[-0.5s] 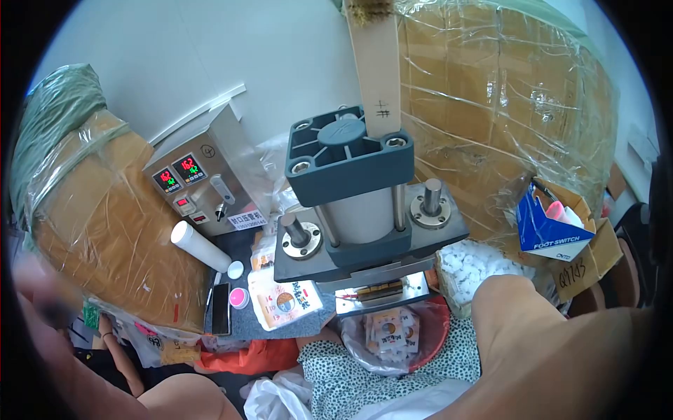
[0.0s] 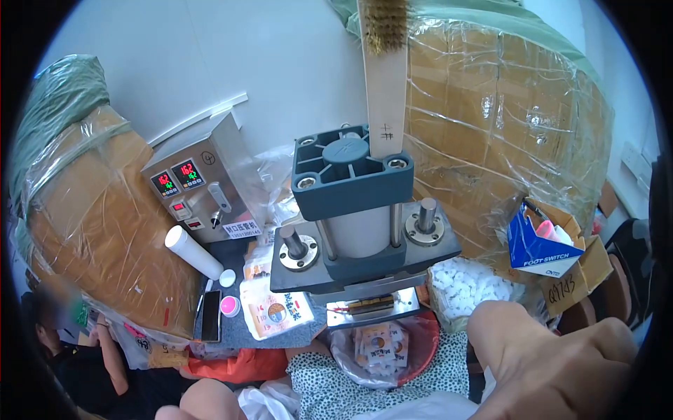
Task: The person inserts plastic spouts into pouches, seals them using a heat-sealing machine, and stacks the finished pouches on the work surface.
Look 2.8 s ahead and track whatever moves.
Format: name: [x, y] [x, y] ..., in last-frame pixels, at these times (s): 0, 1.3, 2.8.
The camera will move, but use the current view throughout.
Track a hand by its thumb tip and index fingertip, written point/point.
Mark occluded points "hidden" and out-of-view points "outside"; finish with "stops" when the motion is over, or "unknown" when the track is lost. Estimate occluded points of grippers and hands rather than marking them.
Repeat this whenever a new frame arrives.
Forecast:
white printed pouch: [278, 309] [270, 303] [361, 345]
left hand: outside/[301, 416] [311, 323]/[285, 311] [345, 357]/[348, 350]

